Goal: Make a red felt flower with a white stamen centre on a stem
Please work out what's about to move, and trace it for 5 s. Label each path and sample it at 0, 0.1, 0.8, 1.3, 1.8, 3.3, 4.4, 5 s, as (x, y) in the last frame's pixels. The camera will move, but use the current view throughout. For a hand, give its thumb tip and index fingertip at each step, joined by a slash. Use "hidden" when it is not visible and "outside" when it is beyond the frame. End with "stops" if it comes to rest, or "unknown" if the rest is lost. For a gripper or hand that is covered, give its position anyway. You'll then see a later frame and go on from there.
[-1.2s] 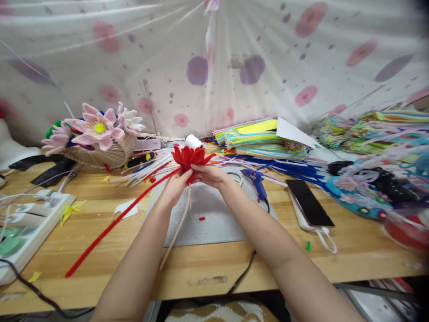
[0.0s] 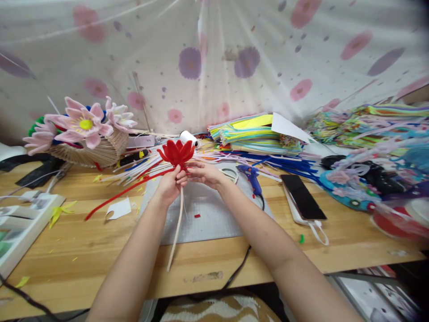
red flower on a pale stem: (178, 157) (180, 157) (182, 162) (180, 163) (175, 155) (188, 167) stops
blue hot glue gun: (251, 176) (251, 176) (251, 176) (251, 176) (251, 176) (252, 166) (213, 173) (213, 173)
left hand: (183, 163)/(180, 174) (182, 164)/(179, 177) (191, 170)/(182, 179) (190, 171)/(187, 176) (169, 160)/(176, 170) (191, 179)/(192, 179) stops
right hand: (186, 171)/(185, 166) (185, 172)/(186, 169) (193, 170)/(193, 172) (191, 169)/(195, 171) (204, 159)/(209, 162) (243, 171)/(243, 174) (208, 180)/(214, 183) (209, 179)/(215, 183)

